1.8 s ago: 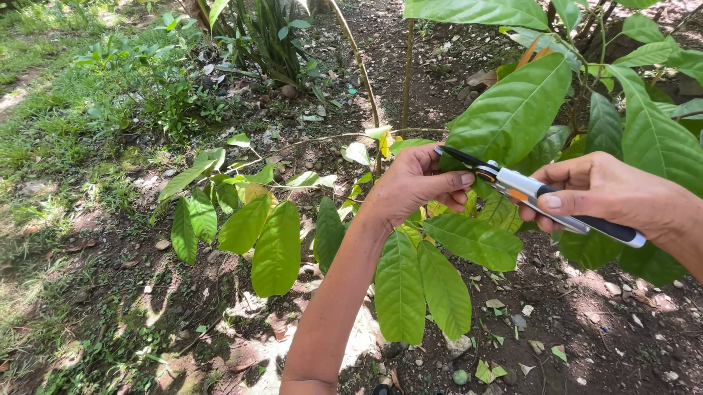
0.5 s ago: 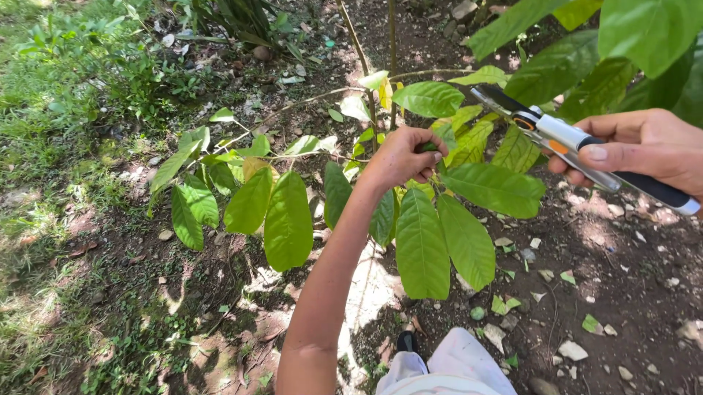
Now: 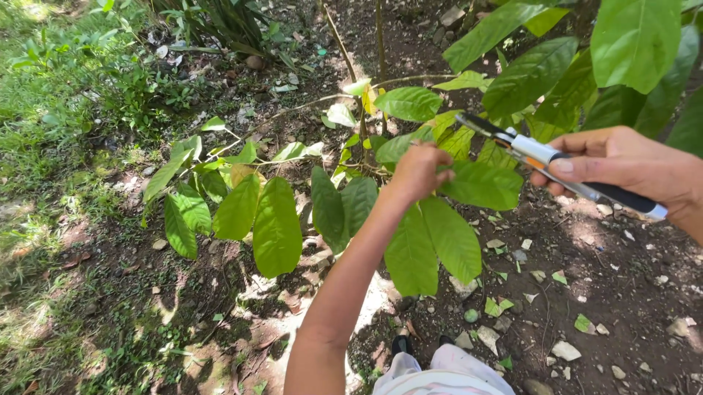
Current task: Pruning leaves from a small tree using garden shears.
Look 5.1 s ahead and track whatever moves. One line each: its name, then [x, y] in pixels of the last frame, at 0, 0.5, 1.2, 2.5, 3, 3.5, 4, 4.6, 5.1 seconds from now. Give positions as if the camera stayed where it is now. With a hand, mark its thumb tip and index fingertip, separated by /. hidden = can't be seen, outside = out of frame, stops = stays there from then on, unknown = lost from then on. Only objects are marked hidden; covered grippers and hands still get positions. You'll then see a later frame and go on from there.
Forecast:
silver and black garden shears: [544, 159] [567, 155] [513, 150] [461, 106] [459, 113] [458, 109] [457, 109] [439, 110] [431, 113]
left hand: [452, 177]/[450, 162] [498, 198]/[512, 183] [362, 125]/[360, 106] [385, 124]/[387, 117] [393, 132]/[395, 122] [385, 136]/[382, 127] [386, 134]/[383, 125] [383, 129]/[383, 117] [381, 123]/[381, 115]
right hand: [548, 170]/[543, 166] [581, 165]/[562, 165] [527, 168]/[510, 151] [483, 144]/[469, 66] [488, 149]/[472, 87] [480, 141]/[463, 81] [479, 144]/[461, 83] [457, 143]/[443, 79] [459, 155]/[443, 92]

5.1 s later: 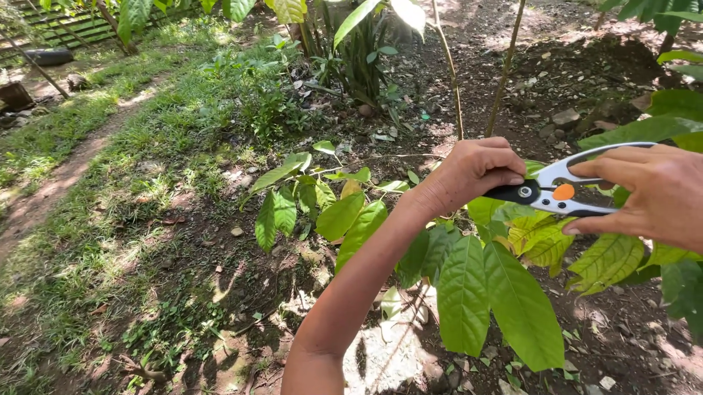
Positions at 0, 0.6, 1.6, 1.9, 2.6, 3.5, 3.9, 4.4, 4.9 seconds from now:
silver and black garden shears: [561, 189] [547, 188] [613, 276] [634, 306] [527, 368] [475, 354] [449, 343] [443, 339] [436, 334]
left hand: [520, 179]/[522, 173] [519, 174]/[520, 166] [475, 264]/[473, 261] [496, 291]/[472, 265] [400, 337]/[381, 306] [393, 301]/[393, 297] [393, 307]/[390, 302] [396, 313]/[390, 306] [395, 312]/[387, 307]
right hand: [580, 237]/[580, 174] [564, 235]/[568, 173] [610, 327]/[649, 269] [629, 356]/[669, 296] [537, 369]/[522, 379] [472, 344]/[471, 364] [449, 339]/[444, 354] [443, 337]/[440, 351] [436, 329]/[435, 349]

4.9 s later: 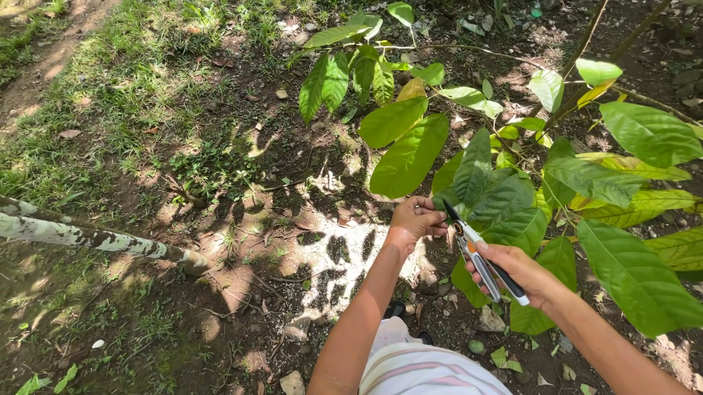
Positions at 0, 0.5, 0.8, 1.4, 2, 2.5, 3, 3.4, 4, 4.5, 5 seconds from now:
silver and black garden shears: [478, 247] [477, 247] [471, 248] [466, 249] [463, 250] [519, 308] [542, 228] [541, 232] [518, 219] [506, 210] [501, 207]
left hand: [441, 214]/[434, 206] [440, 212]/[440, 214] [437, 209]/[437, 213] [436, 210]/[437, 217] [432, 214]/[433, 221] [442, 198]/[431, 184] [461, 186]/[458, 185] [466, 187]/[464, 185] [460, 180]/[459, 177] stops
right hand: [482, 242]/[469, 259] [479, 244]/[469, 262] [476, 246]/[467, 261] [471, 245]/[460, 257] [462, 250]/[457, 257] [526, 304]/[509, 319] [551, 232]/[527, 238] [551, 230]/[528, 239] [517, 214]/[504, 224] [507, 209]/[500, 220] [505, 210]/[498, 215]

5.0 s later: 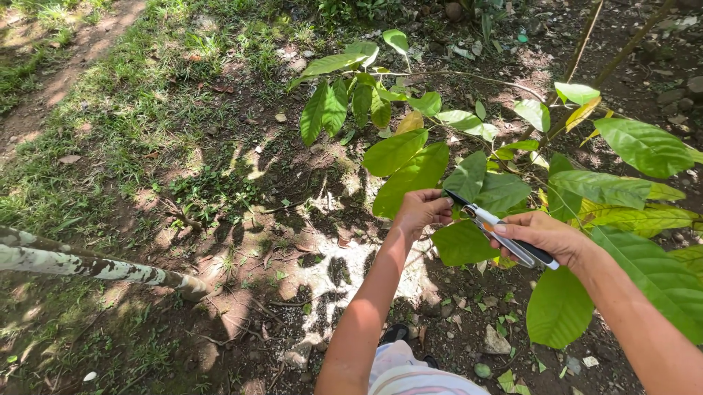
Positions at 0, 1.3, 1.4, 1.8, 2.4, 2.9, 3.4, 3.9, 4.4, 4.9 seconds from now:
silver and black garden shears: [494, 226] [487, 223] [488, 224] [483, 240] [455, 253] [446, 246] [442, 243] [438, 240] stops
left hand: [450, 201]/[450, 196] [410, 227]/[411, 210] [394, 223]/[389, 220] [395, 204]/[373, 198] [389, 209]/[386, 199] [391, 214]/[381, 198] [391, 213]/[380, 197] [393, 217]/[383, 201] [388, 209]/[378, 198] [381, 206]/[379, 201]
right hand: [499, 229]/[492, 234] [487, 217]/[481, 228] [491, 219]/[480, 229] [486, 236]/[474, 245] [457, 253]/[444, 256] [446, 252]/[436, 248] [444, 249]/[435, 245] [439, 247]/[432, 243] [437, 242]/[431, 240] [435, 244]/[428, 238]

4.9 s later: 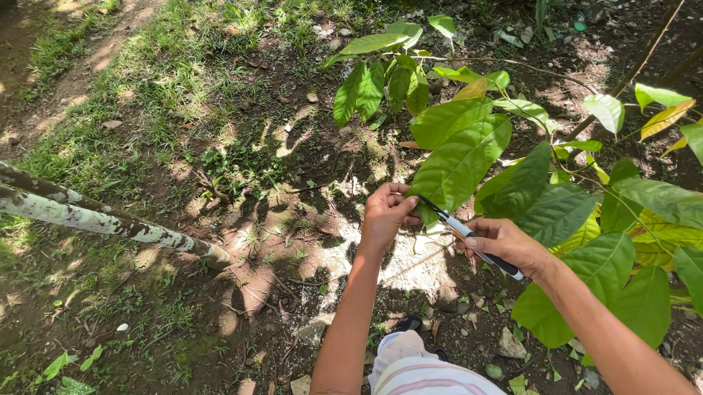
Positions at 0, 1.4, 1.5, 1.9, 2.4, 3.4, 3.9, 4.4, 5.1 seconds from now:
silver and black garden shears: [466, 235] [457, 225] [456, 225] [451, 224] [442, 222] [655, 266] outside outside outside
left hand: [415, 198]/[413, 193] [403, 186]/[406, 191] [403, 186]/[406, 190] [406, 195]/[408, 199] [410, 201]/[410, 207] [552, 165]/[561, 160] [693, 187]/outside outside outside
right hand: [467, 243]/[459, 236] [460, 232]/[453, 232] [459, 233]/[452, 232] [452, 232]/[446, 227] [442, 236]/[437, 225] [674, 274]/[631, 260] outside outside outside

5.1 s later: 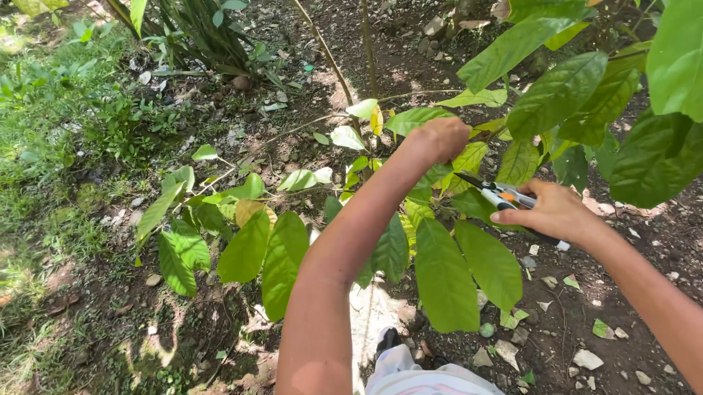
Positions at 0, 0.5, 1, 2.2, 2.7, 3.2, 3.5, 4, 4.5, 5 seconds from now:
silver and black garden shears: [506, 201] [501, 209] [488, 199] [475, 193] [469, 190] [470, 186] [472, 186] [468, 184] [465, 182] [504, 193]
left hand: [448, 153]/[447, 155] [452, 146]/[444, 156] [445, 160]/[451, 163] [452, 164]/[458, 163] [457, 169]/[465, 167] [461, 152]/[467, 149] [441, 167]/[454, 152] [446, 155]/[452, 149] [450, 159]/[458, 153] [438, 111]/[448, 109]
right hand: [499, 221]/[522, 197] [492, 233]/[522, 200] [475, 223]/[506, 201] [462, 218]/[490, 198] [457, 215]/[488, 196] [454, 210]/[486, 182] [457, 209]/[490, 182] [455, 208]/[485, 183] [451, 205]/[481, 183] [487, 223]/[518, 193]

